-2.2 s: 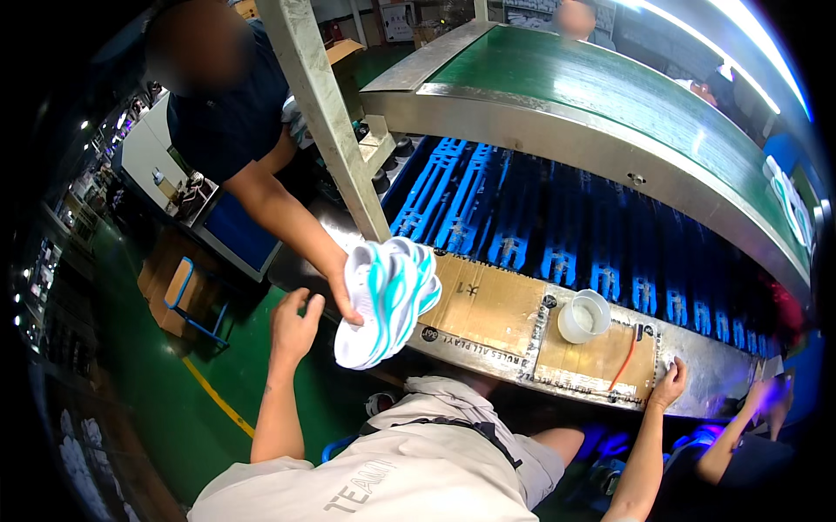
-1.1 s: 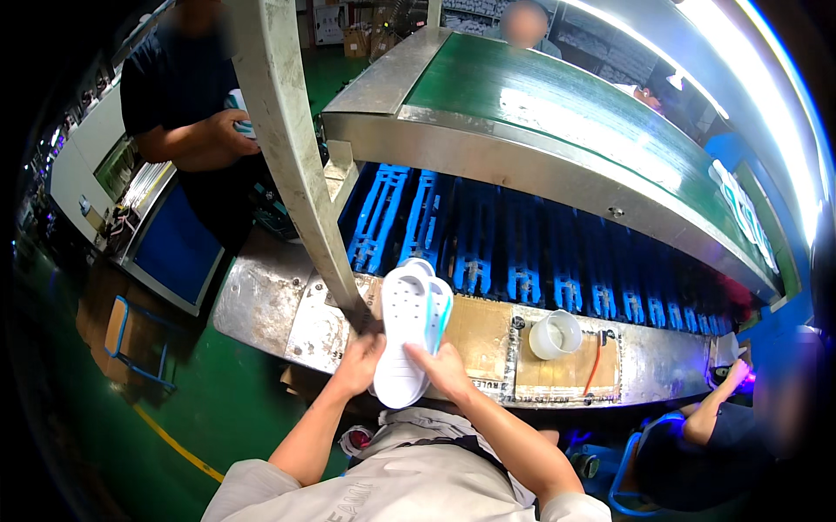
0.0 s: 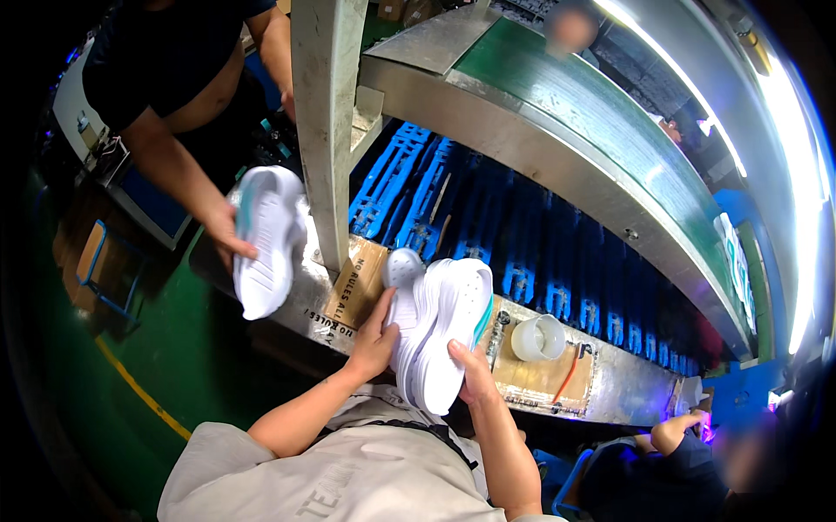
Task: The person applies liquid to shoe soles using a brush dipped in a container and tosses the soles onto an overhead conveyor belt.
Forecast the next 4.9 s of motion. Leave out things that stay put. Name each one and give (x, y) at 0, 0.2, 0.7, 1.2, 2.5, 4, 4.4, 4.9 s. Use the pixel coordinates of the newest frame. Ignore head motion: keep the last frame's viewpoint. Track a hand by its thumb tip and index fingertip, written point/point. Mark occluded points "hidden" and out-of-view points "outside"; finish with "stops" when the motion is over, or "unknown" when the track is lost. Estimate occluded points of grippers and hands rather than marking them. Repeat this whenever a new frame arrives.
stack of white and teal soles: (441, 333) (449, 335) (460, 339) (397, 319) (469, 320) (563, 335) stops
stack of white and teal soles: (269, 240) (269, 240) (269, 240) (295, 261) (397, 298) (405, 306) (417, 300) (417, 300)
orange-handled brush: (568, 372) (568, 372) (568, 372) (568, 372) (568, 372) (568, 372) (568, 377) (586, 351)
white sole with teal trim: hidden hidden hidden hidden hidden (361, 304) (338, 290) (433, 385)
left hand: (395, 327)/(392, 289) (420, 330)/(424, 302) (266, 258)/(240, 226) (286, 260)/(285, 235) (375, 316)/(367, 279) (344, 290)/(338, 282) (317, 279)/(318, 267) (417, 367)/(455, 364)
right hand: (449, 342)/(443, 329) (448, 352)/(458, 329) (450, 353)/(452, 329) (384, 333)/(417, 306) (434, 329)/(456, 307) (587, 390)/(587, 374) (560, 387)/(566, 381) (591, 350)/(586, 345)

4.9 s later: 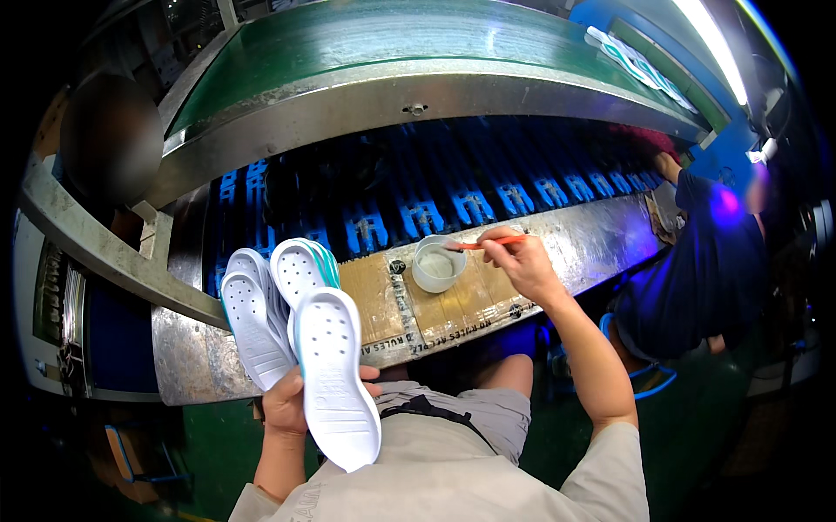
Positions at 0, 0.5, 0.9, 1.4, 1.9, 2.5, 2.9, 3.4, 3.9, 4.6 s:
orange-handled brush: (486, 244) (484, 255) (444, 308) (422, 345) (419, 379) (402, 339) (421, 309) (521, 310) (491, 314) (463, 255)
white sole with teal trim: (336, 378) (354, 389) (364, 386) (343, 318) (312, 292) (329, 298) (354, 312) (296, 18) stops
left hand: (295, 376)/(349, 346) (323, 373)/(373, 361) (331, 357)/(394, 373) (311, 312)/(349, 283) (290, 310)/(309, 264) (316, 328)/(331, 280) (321, 318)/(353, 295) (252, 39)/(302, 20) (303, 311)/(287, 310) (272, 324)/(315, 303)
right hand: (489, 240)/(484, 238) (493, 259)/(485, 257) (453, 313)/(440, 308) (434, 352)/(424, 344) (422, 385)/(412, 382) (417, 332)/(395, 336) (448, 305)/(425, 306) (551, 320)/(532, 315) (503, 315)/(492, 310) (464, 254)/(464, 254)

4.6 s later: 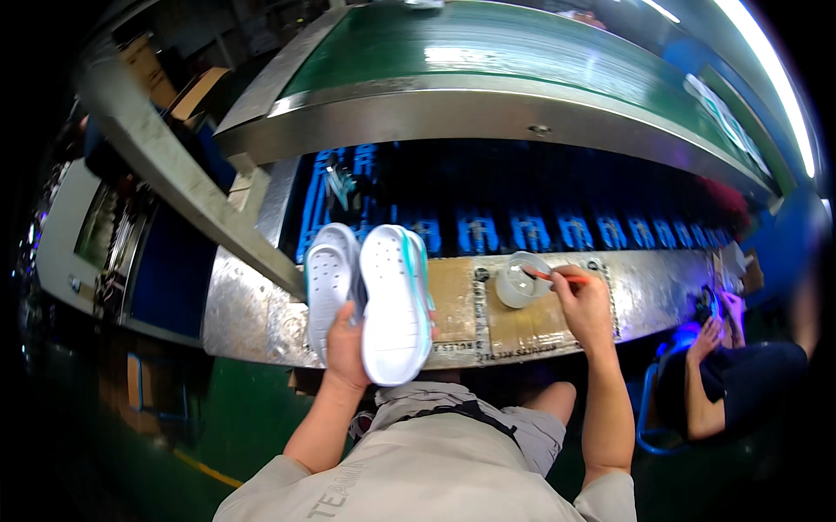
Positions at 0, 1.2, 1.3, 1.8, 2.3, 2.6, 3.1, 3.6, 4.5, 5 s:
orange-handled brush: (554, 277) (498, 365) (499, 363) (504, 311) (527, 337) (541, 329) (621, 320) (589, 335) (542, 277) (553, 280)
white sole with teal trim: (393, 305) (406, 274) (418, 277) (448, 315) (415, 381) (417, 357) (458, 358) (423, 10) (423, 10) hidden
left hand: (355, 304)/(400, 292) (410, 322)/(410, 264) (422, 329)/(417, 266) (453, 364)/(452, 304) (406, 345)/(447, 386) (392, 332)/(449, 357) (435, 332)/(475, 357) (446, 177)/(443, 184) (402, 317)/(380, 315) (392, 320)/(405, 305)
right hand: (555, 276)/(554, 275) (502, 371)/(493, 369) (507, 360)/(491, 364) (526, 308)/(502, 306) (536, 348)/(520, 336) (549, 339)/(542, 328) (635, 331)/(628, 320) (603, 346)/(598, 335) (539, 275)/(540, 274) (559, 282)/(557, 278)

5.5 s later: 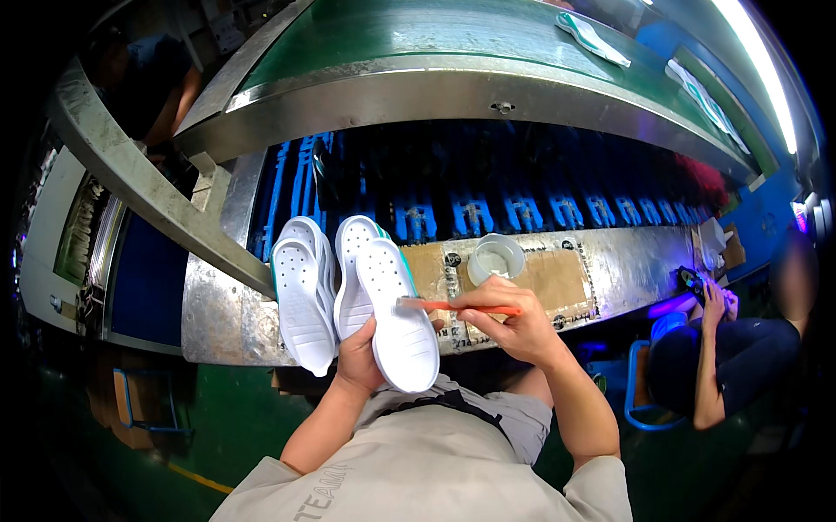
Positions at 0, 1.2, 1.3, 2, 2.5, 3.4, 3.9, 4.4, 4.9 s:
orange-handled brush: (457, 307) (483, 341) (481, 343) (509, 304) (595, 310) (525, 271) (519, 256) (487, 280) (446, 300)
white sole with teal trim: (397, 315) (398, 360) (396, 365) (413, 345) (457, 236) outside outside hidden hidden
white sole with teal trim: hidden (369, 273) (369, 273) (369, 273) (369, 273) (359, 285) (393, 301) (401, 300) (391, 303)
left hand: (372, 309)/(417, 301) (392, 324)/(431, 346) (392, 327)/(430, 351) (400, 322)/(426, 300) (417, 180)/(500, 211) (353, 290)/(331, 282) (335, 295)/(390, 288) (355, 305)/(410, 286) (367, 297)/(408, 285)
right hand: (467, 314)/(458, 303) (492, 349)/(477, 337) (489, 350)/(473, 341) (519, 301)/(511, 301) (612, 319)/(604, 312) (530, 272)/(527, 267) (521, 257)/(522, 254) (499, 279)/(488, 275) (457, 302)/(451, 297)

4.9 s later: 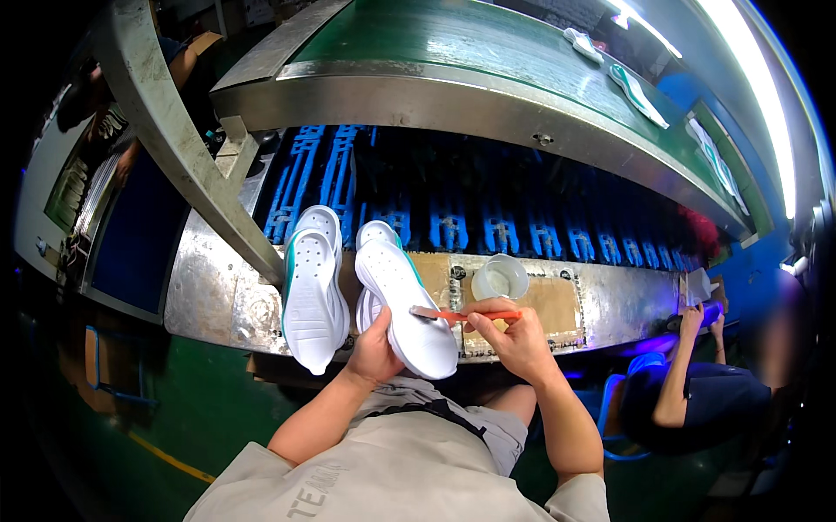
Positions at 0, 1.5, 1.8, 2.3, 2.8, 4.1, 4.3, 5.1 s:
orange-handled brush: (464, 315) (492, 359) (505, 347) (517, 335) (584, 343) (521, 277) (517, 279) (495, 300)
white sole with teal trim: (405, 309) (411, 347) (410, 394) (418, 359) (469, 341) outside hidden hidden
white sole with teal trim: hidden hidden (321, 290) (321, 290) (321, 290) (312, 319) (343, 336) (390, 359)
left hand: (379, 299)/(421, 292) (401, 315)/(437, 335) (414, 356)/(439, 400) (416, 337)/(440, 342) (442, 306)/(484, 324) (301, 299)/(315, 285) (316, 312)/(365, 297) (377, 320)/(424, 347)
right hand: (474, 318)/(468, 312) (499, 371)/(491, 357) (514, 356)/(499, 346) (526, 339)/(521, 333) (597, 350)/(590, 342) (521, 282)/(521, 277) (515, 279)/(516, 276) (501, 313)/(494, 300)

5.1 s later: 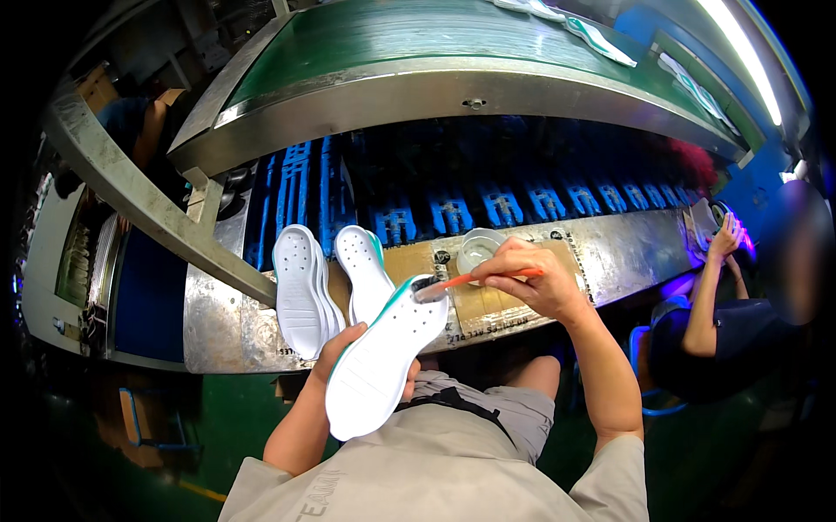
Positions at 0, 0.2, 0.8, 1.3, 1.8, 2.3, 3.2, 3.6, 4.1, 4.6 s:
orange-handled brush: (475, 278) (468, 304) (456, 356) (452, 312) (530, 313) (521, 285) (503, 261) (480, 274) (460, 332) (451, 333)
white sole with teal trim: (385, 358) (381, 324) (350, 275) (383, 284) outside (353, 11) (353, 11) (353, 11) hidden hidden
white sole with teal trim: (299, 291) (299, 291) (299, 291) (299, 291) (299, 291) (300, 290) (370, 334) (388, 353) (375, 278) (360, 255)
left hand: (365, 322)/(417, 340) (359, 303)/(403, 299) (331, 293)/(343, 248) (371, 308)/(365, 263) outside (295, 288)/(280, 289) (337, 307)/(391, 310) (365, 323)/(415, 339) (343, 277)/(382, 256) (358, 293)/(342, 238)
right hand: (485, 290)/(474, 278) (475, 314)/(468, 302) (463, 355)/(451, 356) (481, 307)/(459, 311) (553, 317)/(538, 311) (527, 284)/(522, 279) (512, 266)/(504, 256) (487, 280)/(478, 272) (470, 341)/(462, 329) (464, 328)/(447, 335)

